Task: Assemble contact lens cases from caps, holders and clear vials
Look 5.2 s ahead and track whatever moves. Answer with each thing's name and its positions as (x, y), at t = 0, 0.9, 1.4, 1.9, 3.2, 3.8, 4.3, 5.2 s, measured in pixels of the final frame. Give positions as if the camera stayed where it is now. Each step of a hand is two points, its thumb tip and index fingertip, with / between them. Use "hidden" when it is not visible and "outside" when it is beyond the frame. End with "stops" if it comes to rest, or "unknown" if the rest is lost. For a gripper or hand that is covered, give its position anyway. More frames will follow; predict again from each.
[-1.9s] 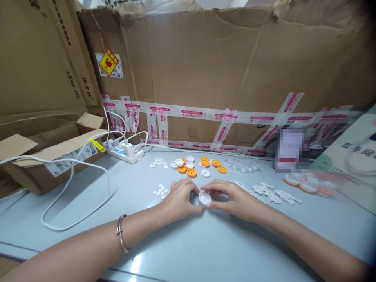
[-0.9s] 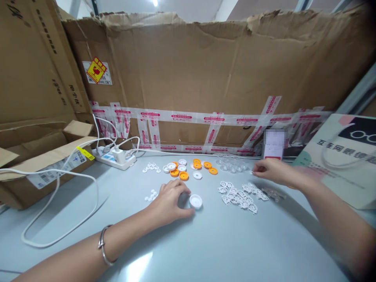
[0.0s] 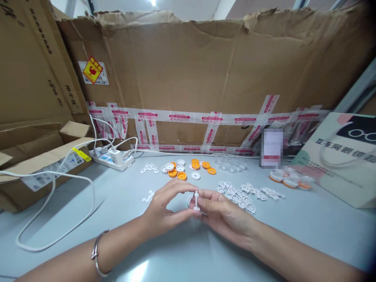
white holder stem: (196, 201) (189, 188) (190, 188) (198, 148) (241, 135) hidden hidden hidden
white lens basket: hidden hidden hidden (250, 186) (254, 128) hidden hidden hidden
left hand: (197, 211)/(198, 191) (190, 195)/(188, 182) (191, 195)/(189, 182) (198, 159)/(199, 145) (239, 162)/(251, 112) unknown
right hand: (197, 200)/(194, 204) (255, 191)/(251, 190) (246, 186)/(246, 187) (252, 190)/(251, 192) (260, 122)/(274, 97) unknown

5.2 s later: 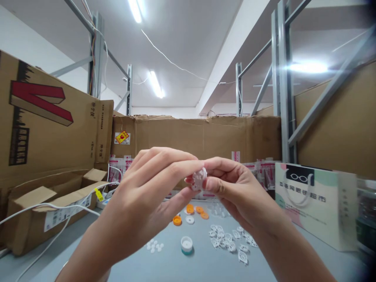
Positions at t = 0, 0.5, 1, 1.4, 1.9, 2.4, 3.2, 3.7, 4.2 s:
white holder stem: (198, 184) (196, 188) (197, 184) (199, 181) (193, 170) (201, 181) (193, 212) (187, 203) (190, 206)
white lens basket: (200, 178) (199, 183) (194, 180) (196, 175) (192, 165) (201, 176) (194, 209) (186, 200) (189, 204)
white lens basket: hidden hidden hidden hidden hidden (214, 221) (197, 203) (194, 198) (192, 203)
left hand: (191, 185)/(207, 171) (189, 188)/(205, 179) (191, 182)/(199, 179) (208, 194)/(206, 166) (202, 188)/(198, 158) (210, 200)/(216, 173) (196, 219)/(200, 205) (192, 215)/(188, 193) (194, 214)/(195, 199)
right hand: (202, 181)/(198, 169) (201, 184)/(199, 173) (194, 178)/(184, 164) (200, 174)/(183, 176) (210, 217)/(209, 217) (209, 223)/(213, 224) (193, 204)/(200, 203) (196, 199)/(196, 194) (193, 204)/(193, 199)

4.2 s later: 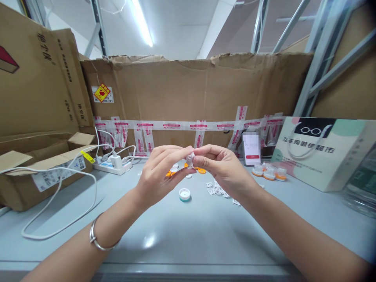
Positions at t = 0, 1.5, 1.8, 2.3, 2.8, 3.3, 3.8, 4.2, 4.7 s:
white holder stem: (190, 161) (189, 162) (189, 160) (191, 163) (189, 162) (188, 162) (194, 160) (185, 189) (185, 190)
white lens basket: (189, 159) hidden (188, 159) (190, 161) (188, 160) (187, 160) (193, 157) (185, 185) (184, 187)
white lens basket: (192, 157) (192, 158) (190, 159) (192, 161) (190, 160) (189, 160) (195, 157) (186, 185) (186, 187)
left hand: (195, 169)/(196, 152) (193, 166)/(194, 155) (193, 166)/(193, 152) (194, 168)/(194, 154) (191, 163)/(193, 154) (195, 170)/(191, 154) (183, 181)/(185, 170) (190, 207)/(186, 192) (186, 205)/(186, 191)
right hand: (194, 158)/(194, 153) (191, 160)/(189, 154) (194, 152)/(191, 152) (195, 154)/(194, 153) (191, 158)/(190, 153) (190, 158)/(187, 155) (191, 157)/(190, 155) (187, 189)/(183, 185) (186, 191)/(182, 189)

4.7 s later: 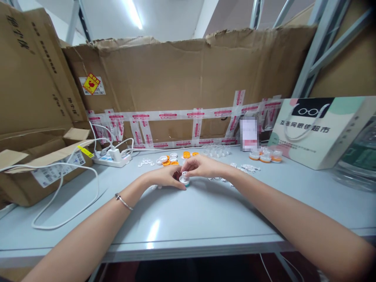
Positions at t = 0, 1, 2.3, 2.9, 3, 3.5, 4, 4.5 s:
teal cap with white liner: (184, 182) (186, 183) (187, 182) (188, 164) (188, 162) (184, 164) (183, 167) (180, 169)
white holder stem: (184, 176) (185, 177) (186, 177) (189, 159) (189, 157) (184, 157) stops
white lens basket: (184, 174) hidden (185, 175) (189, 157) (189, 154) (183, 155) stops
white lens basket: (185, 174) hidden (187, 175) (191, 157) (191, 154) (185, 155) stops
clear plastic vial: hidden hidden (232, 140) (189, 143) (191, 140) (184, 151) (184, 153) (183, 156)
left hand: (187, 190)/(185, 178) (187, 189)/(186, 180) (189, 190)/(188, 180) (193, 169)/(195, 165) (192, 165)/(195, 161) (186, 166)/(191, 161) (185, 167)/(191, 163) (182, 167)/(189, 168)
right hand: (185, 177)/(181, 176) (186, 179)/(185, 179) (228, 140)/(229, 135) (191, 148)/(185, 139) (193, 144)/(187, 135) (188, 153)/(180, 143) (187, 156)/(177, 147) (185, 161)/(176, 150)

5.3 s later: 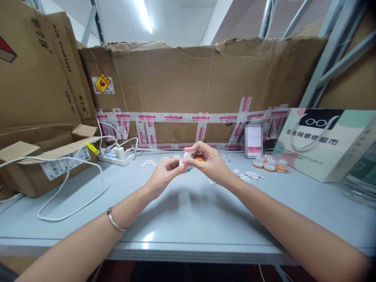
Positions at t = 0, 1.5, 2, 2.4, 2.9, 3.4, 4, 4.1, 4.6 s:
teal cap with white liner: (186, 167) (178, 160) (178, 161) (177, 162) (182, 168) (182, 168) (182, 169) (198, 152) hidden
white holder stem: (187, 158) (180, 152) (179, 152) (179, 153) (184, 159) hidden hidden hidden hidden
white lens basket: (187, 156) (179, 149) (178, 150) (178, 150) (183, 158) hidden hidden hidden hidden
white lens basket: (189, 156) (181, 149) (180, 150) (180, 150) (185, 158) hidden hidden hidden hidden
clear plastic vial: (187, 157) (176, 150) (176, 151) (175, 152) (181, 159) (183, 159) (185, 163) (201, 148) hidden
left hand: (188, 165)/(192, 164) (182, 160)/(186, 160) (182, 160)/(188, 158) (181, 162)/(188, 159) (186, 168)/(190, 164) (187, 168)/(188, 169) (189, 174)/(180, 159) (189, 170)/(178, 156) (188, 170)/(185, 166)
right hand: (185, 160)/(186, 155) (182, 162)/(179, 160) (180, 163)/(179, 160) (181, 162)/(176, 162) (189, 152)/(185, 146) (181, 163)/(184, 150) (182, 164)/(187, 160) (198, 151)/(200, 147) (239, 156)/(242, 156)

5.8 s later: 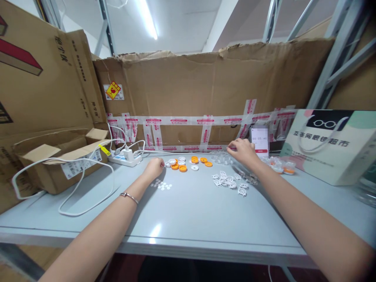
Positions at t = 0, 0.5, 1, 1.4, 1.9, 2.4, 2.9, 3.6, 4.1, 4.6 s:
round white plastic disc: (195, 167) (195, 167) (196, 169) (193, 186) (195, 188) (197, 188) (194, 183) stops
small white plastic ring: (164, 166) (196, 189) (198, 189) (196, 193) hidden hidden hidden hidden hidden hidden
left hand: (166, 163)/(165, 164) (195, 190)/(198, 190) (197, 190)/(199, 189) (188, 170)/(189, 173) (189, 177)/(190, 180) (195, 188)/(194, 187) (191, 182)/(191, 181) (149, 170)/(151, 171) (147, 176)/(148, 176) (150, 175)/(149, 177)
right hand: (228, 148)/(229, 150) (208, 160)/(207, 161) (198, 168)/(197, 170) (200, 185)/(200, 188) (201, 190)/(199, 191) (198, 194)/(197, 187) (196, 187)/(196, 186) (193, 188)/(191, 182) (195, 185)/(192, 176) (195, 188)/(191, 179)

